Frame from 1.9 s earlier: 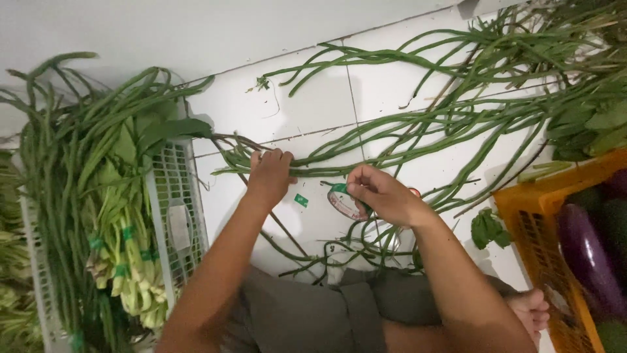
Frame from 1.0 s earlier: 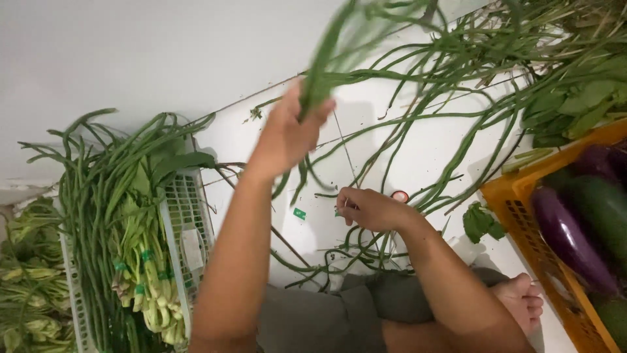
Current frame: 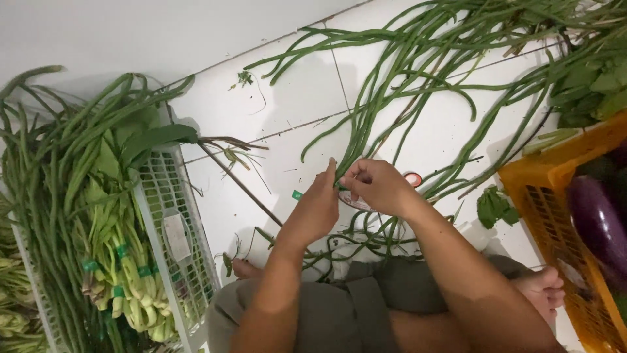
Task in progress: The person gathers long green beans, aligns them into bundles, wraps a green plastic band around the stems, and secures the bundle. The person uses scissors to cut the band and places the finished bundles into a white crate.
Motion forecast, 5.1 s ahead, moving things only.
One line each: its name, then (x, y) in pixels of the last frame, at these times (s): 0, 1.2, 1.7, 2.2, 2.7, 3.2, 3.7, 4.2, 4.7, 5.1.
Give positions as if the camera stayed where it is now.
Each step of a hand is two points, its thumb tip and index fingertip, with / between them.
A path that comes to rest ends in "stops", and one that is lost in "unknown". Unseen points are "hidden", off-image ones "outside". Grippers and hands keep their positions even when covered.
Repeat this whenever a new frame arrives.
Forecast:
bundle of long green beans: (374, 113) (388, 115) (391, 116) (399, 117) (397, 119) (390, 120) (398, 121) (394, 124) (389, 125) (388, 123)
roll of green tape: (356, 197) hidden hidden hidden (360, 182) (362, 193) (368, 197) (369, 198) (370, 200) (374, 201)
left hand: (334, 195)/(332, 160) (330, 171)/(345, 162) (334, 170)/(340, 176) (353, 183)/(349, 162) (343, 177)/(337, 151) (340, 171)/(346, 172) (337, 174)/(347, 176) (335, 176)/(340, 182) (333, 174)/(347, 188) (338, 173)/(353, 196)
right hand: (348, 182)/(348, 188) (345, 168)/(349, 212) (343, 167)/(349, 205) (351, 158)/(358, 197) (357, 157)/(355, 190) (346, 161)/(352, 205) (350, 165)/(357, 200) (350, 177)/(361, 204) stops

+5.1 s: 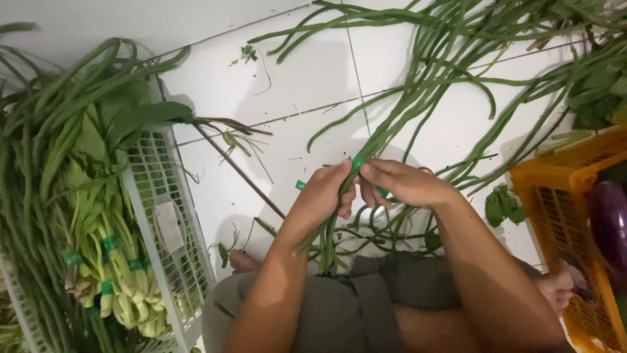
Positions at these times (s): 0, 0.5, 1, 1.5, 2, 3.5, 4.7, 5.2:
bundle of long green beans: (404, 108) (396, 109) (390, 103) (390, 106) (404, 110) (379, 92) (391, 112) (418, 118)
roll of green tape: (382, 191) (383, 191) (382, 189) (382, 187) (376, 189) (344, 154) (353, 175) (363, 192)
black and orange scissors: (425, 172) (425, 172) (425, 172) (425, 172) hidden (398, 172) (393, 171) (395, 177)
left hand: (345, 160)/(360, 185) (351, 155)/(359, 195) (355, 167)/(350, 168) (360, 175)/(349, 170) (353, 167)/(362, 190) (329, 146)/(322, 176) (338, 155)/(341, 159) (354, 168)/(364, 169)
right hand: (361, 163)/(367, 196) (371, 159)/(385, 201) (361, 162)/(385, 188) (367, 159)/(366, 188) (375, 164)/(377, 193) (409, 186)/(417, 174) (413, 188)/(406, 168) (413, 190)/(401, 175)

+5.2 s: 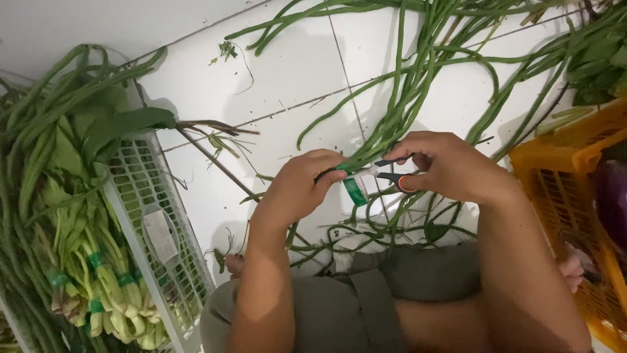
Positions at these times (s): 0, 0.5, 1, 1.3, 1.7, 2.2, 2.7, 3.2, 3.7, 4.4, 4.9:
bundle of long green beans: (404, 110) (380, 100) (388, 87) (432, 136) (380, 305) (110, 330) outside outside hidden hidden hidden
roll of green tape: (356, 188) (344, 177) (374, 188) stops
black and orange scissors: (386, 172) (395, 164) (402, 153) (389, 171) (364, 206) (378, 194) (391, 184) (401, 175) (409, 162) (440, 170) (440, 170)
bundle of long green beans: hidden hidden hidden hidden hidden hidden hidden hidden (416, 84) (405, 95) (384, 97)
left hand: (343, 165)/(353, 166) (323, 150)/(325, 172) (343, 146)/(342, 174) (408, 192)/(394, 224) outside outside outside (142, 337)/(124, 339) (337, 173)/(342, 156) (313, 131)/(327, 129) (332, 138)/(331, 136)
right hand: (405, 183)/(392, 169) (419, 182)/(411, 161) (416, 177)/(413, 168) (473, 129)/(397, 120) (463, 194)/(442, 190) outside (105, 225)/(139, 189) (429, 187)/(430, 170) (422, 173)/(422, 151) (369, 157)/(365, 149) (365, 167)/(353, 160)

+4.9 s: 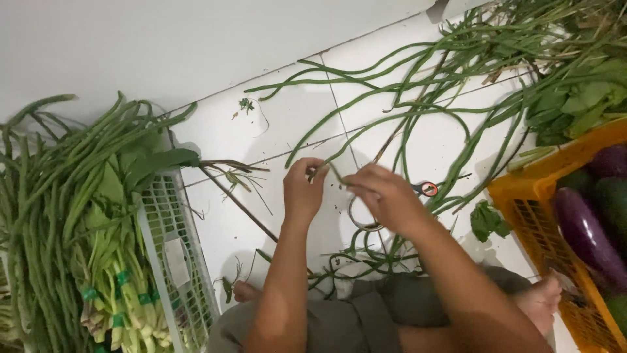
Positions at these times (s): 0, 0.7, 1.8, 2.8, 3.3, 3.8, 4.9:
bundle of long green beans: (367, 132) (360, 175) (349, 173) (345, 183) (310, 177) (317, 208) (316, 188)
left hand: (325, 166)/(324, 165) (329, 162)/(341, 173) (292, 156)/(290, 156) (255, 165)/(279, 165) (140, 212)/(156, 206) (242, 164)/(247, 146) (229, 162)/(243, 153)
right hand: (354, 188)/(343, 182) (352, 179)/(340, 169) (356, 171)/(340, 168) (364, 187)/(361, 172) (413, 189)/(434, 184) (361, 136)/(367, 114) (337, 215)/(336, 208)

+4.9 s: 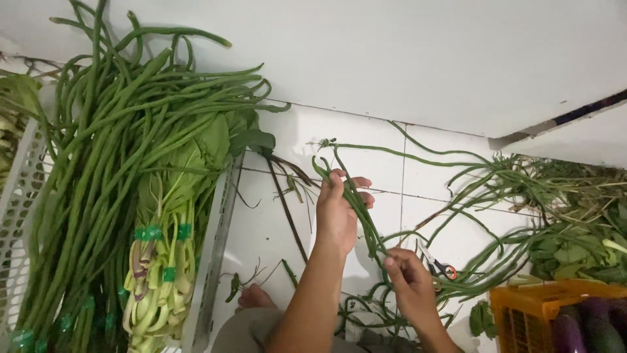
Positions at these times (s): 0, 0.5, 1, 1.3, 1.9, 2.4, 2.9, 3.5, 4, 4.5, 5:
bundle of long green beans: (369, 230) (376, 225) (377, 227) (375, 225) (373, 225) (373, 226) (375, 215) (377, 228) (372, 225) (375, 237) (376, 233)
left hand: (329, 175)/(343, 173) (359, 180)/(370, 170) (366, 183)/(371, 163) (365, 182)/(370, 165) (378, 191)/(384, 171) (378, 192)/(383, 171) (364, 182)/(367, 161) (357, 179)/(359, 157) (353, 178)/(355, 156) (375, 193)/(373, 173) (383, 205)/(384, 185)
right hand: (388, 263)/(384, 256) (393, 261)/(389, 262) (389, 259)/(385, 246) (387, 258)/(382, 242) (384, 219)/(385, 210) (382, 209)/(379, 197) (368, 214)/(376, 185) (388, 158)/(394, 141) (396, 187)/(392, 182) (425, 236)/(418, 228) (396, 254)/(391, 240)

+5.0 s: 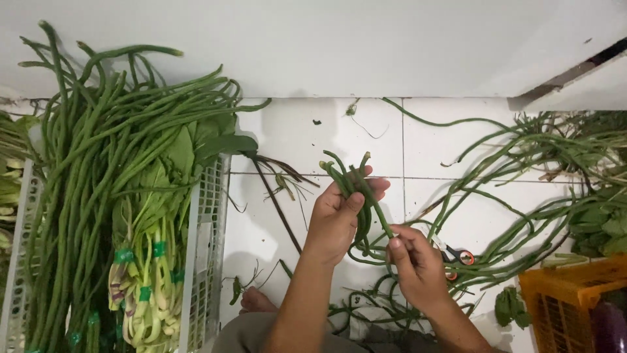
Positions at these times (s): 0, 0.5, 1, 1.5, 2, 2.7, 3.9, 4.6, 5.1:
roll of green tape: (410, 264) (410, 264) (410, 264) (410, 264) (410, 264) (410, 264) (413, 260) (438, 231) (438, 232)
bundle of long green beans: (365, 226) (366, 226) (370, 226) (387, 238) (395, 242) (401, 244) (386, 222) (464, 206) (464, 206)
left hand: (363, 197)/(368, 172) (367, 199)/(367, 175) (376, 202)/(374, 179) (392, 216)/(399, 200) (403, 220)/(407, 202) (217, 240)/(252, 268) (266, 188)/(279, 176) (416, 221)/(413, 209) (428, 229)/(424, 213)
right hand: (393, 244)/(388, 229) (390, 244)/(382, 228) (385, 248)/(384, 226) (373, 262)/(366, 247) (375, 266)/(383, 288) (474, 254)/(463, 238) (436, 290)/(419, 280) (461, 257)/(448, 235) (452, 251)/(449, 232)

